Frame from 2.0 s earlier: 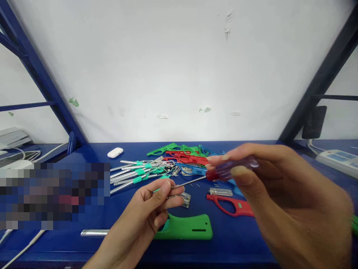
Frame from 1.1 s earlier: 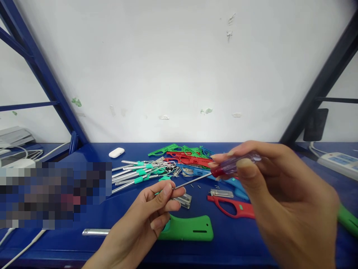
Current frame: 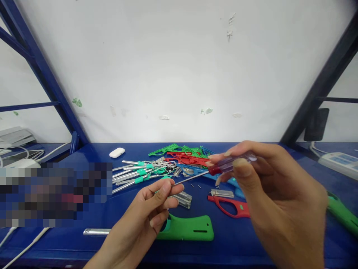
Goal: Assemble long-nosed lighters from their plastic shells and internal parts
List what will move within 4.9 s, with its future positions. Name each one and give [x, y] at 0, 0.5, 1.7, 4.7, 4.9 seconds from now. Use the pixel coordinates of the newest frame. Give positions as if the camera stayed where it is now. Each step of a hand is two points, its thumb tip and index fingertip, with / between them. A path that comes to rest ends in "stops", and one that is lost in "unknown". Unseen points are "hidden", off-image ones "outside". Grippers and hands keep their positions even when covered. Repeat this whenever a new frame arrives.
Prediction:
screwdriver with red and purple handle: [217, 169] [219, 181] [228, 174] [233, 181] [224, 182]
green long-nosed lighter: [172, 228] [172, 228] [172, 228] hidden [189, 229]
right hand: [229, 159]/[226, 158] [223, 179]/[229, 171] [240, 167]/[244, 161] [232, 198]/[255, 207] [223, 202]/[246, 208]

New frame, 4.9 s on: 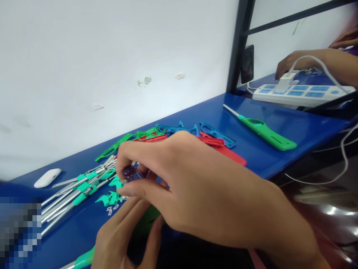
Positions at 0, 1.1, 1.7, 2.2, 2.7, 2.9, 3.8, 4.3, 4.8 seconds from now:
screwdriver with red and purple handle: [130, 173] [155, 187] [155, 192] [154, 189] [153, 187] [150, 188] [151, 183] hidden hidden
green long-nosed lighter: [143, 226] [129, 231] [127, 233] [127, 233] [127, 234] [126, 235] [128, 234] [127, 235] [130, 232]
left hand: [162, 218]/[164, 220] [152, 213]/[167, 207] [151, 208]/[164, 211] [153, 212]/[166, 211] [150, 213]/[166, 207] [148, 214]/[163, 212] [150, 213]/[165, 209] [150, 213]/[165, 206] [154, 219]/[160, 201]
right hand: [143, 195]/[147, 200] [118, 187]/[118, 209] [129, 181]/[92, 195] unknown

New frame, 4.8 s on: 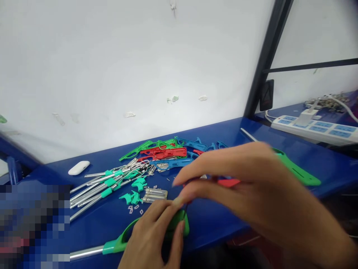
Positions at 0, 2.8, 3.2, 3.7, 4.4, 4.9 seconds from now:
green long-nosed lighter: [154, 230] [259, 158] stops
green lighter shell half: hidden hidden hidden [172, 144] [164, 209] [157, 231]
right hand: [178, 184]/[183, 197] [261, 171]/[260, 165] [206, 159]/[202, 154] [165, 145]/[166, 140] [160, 201]/[165, 201] [153, 241]/[159, 224]

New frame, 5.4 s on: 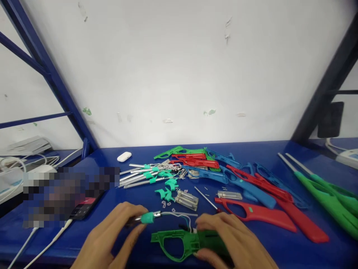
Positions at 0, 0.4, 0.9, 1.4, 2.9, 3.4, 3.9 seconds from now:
metal nozzle tube with teal collar and wires: [147, 218] [147, 238] [148, 242] [148, 243] [148, 234] stops
left hand: [144, 227]/[145, 211] [142, 243]/[145, 233] [142, 240]/[149, 240] [141, 243]/[156, 230] [170, 226]/[176, 232] stops

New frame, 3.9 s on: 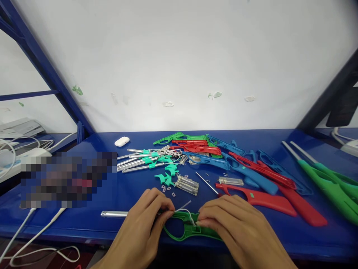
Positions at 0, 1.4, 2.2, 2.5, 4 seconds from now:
teal plastic trigger: [161, 179] [163, 179] [181, 221] [183, 222] [187, 224]
left hand: [169, 209]/[173, 215] [157, 176]/[159, 176] [166, 212]/[176, 219] [168, 214]/[178, 218] [166, 218]/[183, 216]
right hand: [208, 219]/[201, 225] [203, 221]/[197, 226] [203, 221]/[197, 225] [202, 222]/[198, 229] [206, 227]/[198, 229]

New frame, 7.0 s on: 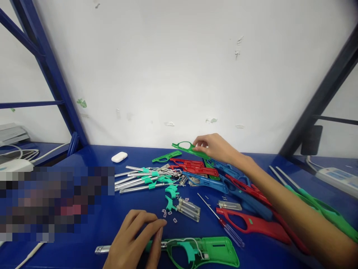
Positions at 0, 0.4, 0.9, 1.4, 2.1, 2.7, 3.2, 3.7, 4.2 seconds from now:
green lighter shell cover half: [196, 150] [230, 184] [246, 186] stops
clear lighter fuel tank: [230, 205] [230, 205] [230, 205] [227, 208] [220, 195] [200, 203] stops
small white plastic clip: hidden hidden [166, 211] [165, 212] [165, 213] [189, 195] [189, 195] [191, 198] [192, 196]
left hand: [155, 228]/[166, 222] [154, 227]/[161, 218] [150, 208]/[153, 201] [164, 210]/[166, 209] [164, 206]/[166, 207] [191, 190]/[187, 194] [192, 192]/[185, 197] [193, 192]/[189, 199] [190, 194]/[188, 192]
right hand: [194, 153]/[193, 147] [229, 179]/[229, 182] [231, 193]/[227, 193] [224, 200]/[223, 206] [222, 198]/[215, 191] [194, 207]/[194, 205] [194, 207]/[194, 205] [193, 204]/[191, 206] [197, 204]/[192, 208]

